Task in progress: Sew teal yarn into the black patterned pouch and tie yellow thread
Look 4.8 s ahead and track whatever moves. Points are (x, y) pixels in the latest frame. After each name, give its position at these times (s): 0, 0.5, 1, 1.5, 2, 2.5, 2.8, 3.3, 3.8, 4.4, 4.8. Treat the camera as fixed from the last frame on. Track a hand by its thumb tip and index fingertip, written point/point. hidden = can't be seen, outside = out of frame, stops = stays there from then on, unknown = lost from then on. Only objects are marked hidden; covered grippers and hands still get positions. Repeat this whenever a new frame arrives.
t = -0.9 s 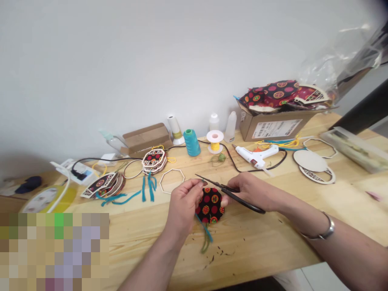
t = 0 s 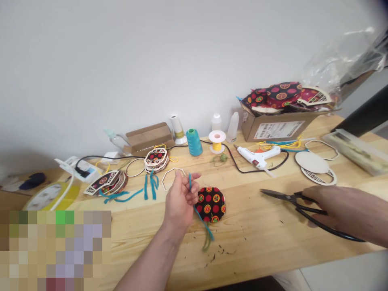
teal yarn strand: (195, 208) (197, 209) (200, 213) (206, 206) (203, 212) (197, 207) stops
thin yellow thread: hidden hidden hidden hidden hidden hidden hidden hidden (211, 138) outside (197, 165)
left hand: (182, 169)/(200, 175) (176, 170)/(203, 169) (184, 173)/(202, 166) (211, 180)/(216, 180) (209, 182)/(213, 185) (198, 175)/(198, 176) (197, 175)/(199, 176) (197, 175)/(199, 177) (197, 177)/(198, 176) (194, 174)/(195, 174) (194, 174)/(198, 175)

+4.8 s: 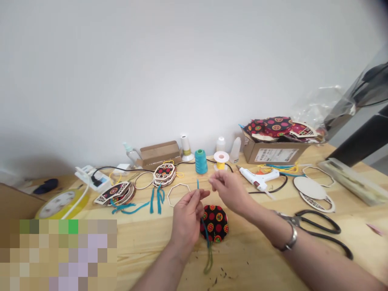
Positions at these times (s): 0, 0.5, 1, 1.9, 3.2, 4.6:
teal yarn strand: (203, 222) (207, 224) (206, 222) (207, 223) (219, 185) (210, 212)
left hand: (202, 190)/(205, 191) (206, 192)/(207, 195) (204, 190)/(206, 191) (205, 190)/(206, 191) (209, 195)/(212, 194) (210, 194)/(209, 195)
right hand: (211, 177)/(213, 186) (208, 197)/(206, 202) (208, 200)/(205, 203) (211, 188)/(208, 185) (230, 167)/(234, 176) (215, 241)/(216, 250)

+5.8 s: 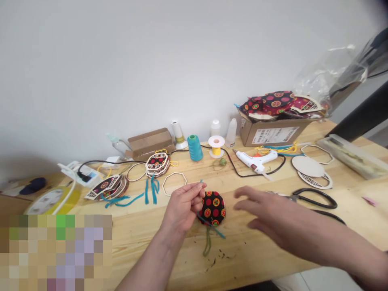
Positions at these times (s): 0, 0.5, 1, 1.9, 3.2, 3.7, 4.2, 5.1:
black-handled scissors: (295, 197) (293, 199) (294, 201) (226, 189) (224, 188) (278, 197) (303, 200) (302, 199)
left hand: (205, 184)/(206, 186) (209, 186)/(207, 188) (207, 185)/(205, 186) (199, 179)/(198, 182) (208, 184)/(206, 192) (193, 176)/(204, 182) (181, 174)/(203, 174) (202, 180)/(211, 182)
right hand: (258, 222)/(239, 212) (320, 208)/(306, 205) (315, 210)/(311, 212) (229, 209)/(243, 206) (225, 199)/(236, 201) (285, 213)/(295, 209) (304, 196)/(317, 202) (205, 183)/(211, 190)

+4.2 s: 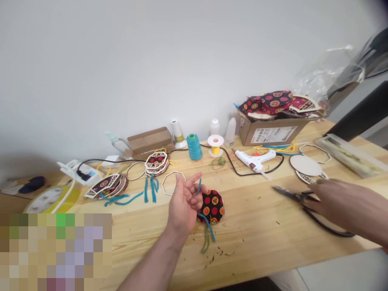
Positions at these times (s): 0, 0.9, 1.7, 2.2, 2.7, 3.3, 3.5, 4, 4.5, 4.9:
teal yarn strand: (202, 216) (202, 210) (203, 218) (200, 214) (199, 213) (198, 217) (197, 217) (192, 210) (195, 210) (200, 214)
thin yellow thread: hidden hidden hidden hidden hidden hidden (189, 113) (164, 72) (203, 172) (207, 180)
left hand: (180, 173)/(202, 173) (201, 179)/(210, 180) (211, 186)/(214, 190) (204, 182)/(205, 185) (203, 182)/(204, 185) (204, 183)/(206, 186) (202, 182)/(205, 187) (191, 177)/(193, 180) (196, 178)/(197, 181) (205, 183)/(209, 184)
right hand: (301, 194)/(313, 201) (204, 182)/(209, 188) (206, 181)/(210, 186) (220, 168)/(219, 173) (221, 178)/(217, 182) unknown

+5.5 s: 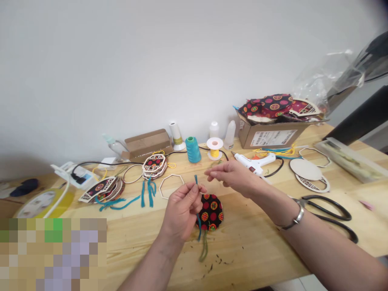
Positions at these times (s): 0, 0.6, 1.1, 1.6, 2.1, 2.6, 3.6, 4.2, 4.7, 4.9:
teal yarn strand: (198, 218) (199, 219) (199, 220) (199, 221) (199, 220) (198, 220) (207, 182) (208, 173) (210, 176) (203, 190)
left hand: (202, 186)/(202, 189) (203, 186)/(204, 189) (204, 186)/(205, 188) (205, 187)/(206, 190) (203, 186)/(203, 191) (203, 187)/(204, 190) (204, 188)/(207, 189) (195, 183)/(199, 181) (211, 191)/(220, 197) (206, 187)/(210, 194)
right hand: (209, 173)/(206, 178) (202, 182)/(206, 183) (202, 182)/(206, 186) (204, 176)/(206, 179) (203, 185)/(202, 183) (199, 187)/(200, 191) (209, 170)/(211, 177) (223, 156)/(227, 162) (212, 164)/(217, 168) (204, 184)/(208, 189)

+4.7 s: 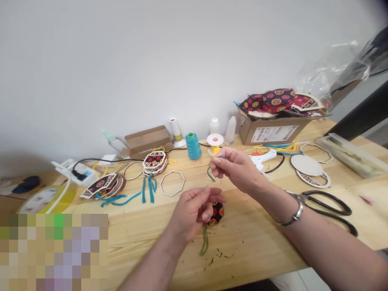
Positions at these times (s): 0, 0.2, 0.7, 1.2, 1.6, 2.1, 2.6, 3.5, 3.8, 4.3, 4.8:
black-handled scissors: (301, 198) (301, 198) (301, 198) (301, 198) (301, 198) (301, 198) (301, 198) (302, 197) (300, 197) (286, 189) (227, 172)
teal yarn strand: (210, 171) (203, 185) (200, 198) (199, 207) (199, 215) (202, 218) (201, 217) (199, 218) stops
left hand: (211, 187)/(220, 192) (206, 183)/(210, 190) (201, 180)/(203, 181) (201, 181)/(203, 183) (202, 179)/(203, 184) (205, 186)/(204, 200) (206, 182)/(205, 193) (200, 180)/(202, 183) (200, 180)/(202, 183) (200, 180)/(202, 182) (197, 178)/(199, 181)
right hand: (212, 159)/(217, 164) (204, 180)/(208, 184) (212, 223)/(210, 233) (209, 243)/(206, 248) (204, 184)/(210, 194) (198, 184)/(199, 186) (199, 179)/(205, 184) (298, 196)/(294, 198) (315, 208)/(306, 203) (297, 203)/(297, 189) (221, 181)/(225, 183)

